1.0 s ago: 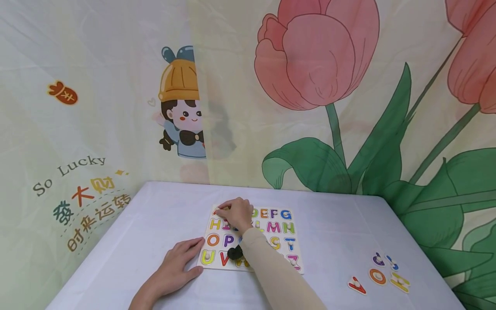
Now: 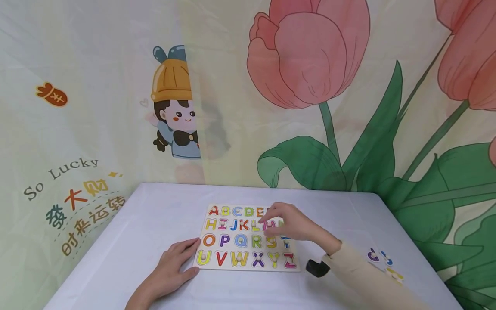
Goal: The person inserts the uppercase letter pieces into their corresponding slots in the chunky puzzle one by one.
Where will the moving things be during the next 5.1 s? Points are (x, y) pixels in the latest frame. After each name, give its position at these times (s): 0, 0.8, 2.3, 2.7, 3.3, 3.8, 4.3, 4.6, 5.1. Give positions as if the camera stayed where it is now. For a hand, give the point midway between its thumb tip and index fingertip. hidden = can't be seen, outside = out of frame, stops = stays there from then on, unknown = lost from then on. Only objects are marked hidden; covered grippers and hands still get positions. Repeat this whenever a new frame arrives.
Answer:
red letter V piece: (352, 282) (353, 282) (287, 264) (253, 258) (226, 257) (221, 258) stops
right hand: (260, 229) (352, 280) (284, 264) (250, 259) (224, 257) (217, 257) stops

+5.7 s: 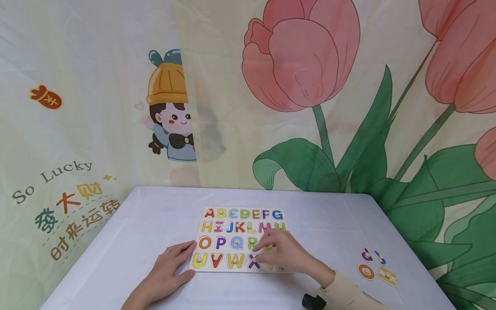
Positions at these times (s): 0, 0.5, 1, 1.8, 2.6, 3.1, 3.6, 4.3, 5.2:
orange letter O piece: (366, 271) (366, 271) (366, 272) (362, 270) (282, 248) (234, 244) (212, 244) (205, 243) (204, 244)
right hand: (252, 257) (324, 259) (363, 269) (362, 271) (278, 249) (231, 244) (210, 244) (203, 243) (200, 243)

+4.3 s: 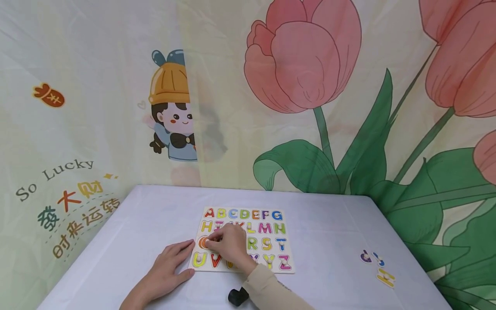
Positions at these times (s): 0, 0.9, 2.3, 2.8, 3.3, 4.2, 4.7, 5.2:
purple letter P piece: (366, 257) (366, 257) (366, 257) (366, 256) (366, 256) (350, 253) stops
right hand: (204, 243) (200, 242) (279, 245) (348, 251) (364, 259) (350, 255) stops

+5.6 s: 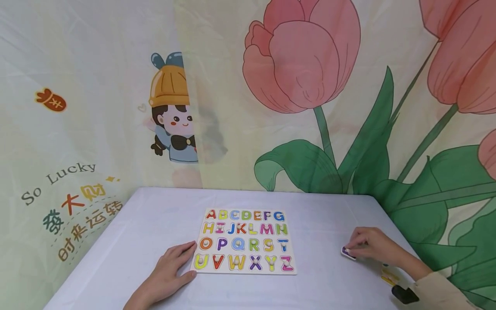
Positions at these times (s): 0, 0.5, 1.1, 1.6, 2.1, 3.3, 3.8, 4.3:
purple letter P piece: (348, 252) (315, 247) (259, 240) (231, 242) (221, 244) stops
right hand: (346, 254) (313, 248) (257, 241) (229, 243) (219, 244) (216, 243) (217, 243) (252, 243)

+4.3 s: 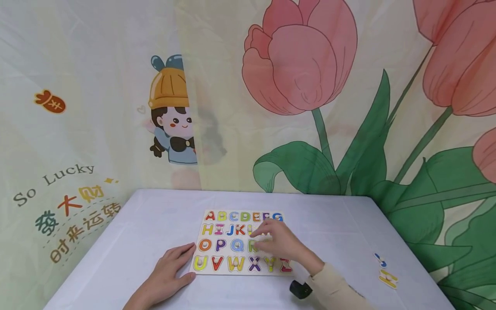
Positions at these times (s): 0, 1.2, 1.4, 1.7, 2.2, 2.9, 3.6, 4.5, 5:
blue letter J piece: (381, 261) (381, 259) (381, 259) (381, 259) (351, 248) (290, 235) (239, 230) (230, 230) (231, 230)
right hand: (251, 244) (381, 258) (381, 260) (381, 261) (351, 249) (289, 235) (236, 231) (227, 230) (227, 230)

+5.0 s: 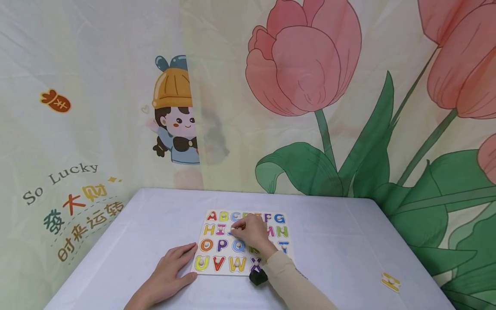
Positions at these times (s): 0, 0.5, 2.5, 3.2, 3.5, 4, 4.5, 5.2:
yellow letter H piece: (391, 282) (391, 282) (389, 282) (351, 260) (317, 253) (254, 232) (225, 227) (210, 229)
right hand: (229, 230) (233, 230) (389, 279) (352, 260) (316, 252) (251, 233) (223, 228) (208, 228)

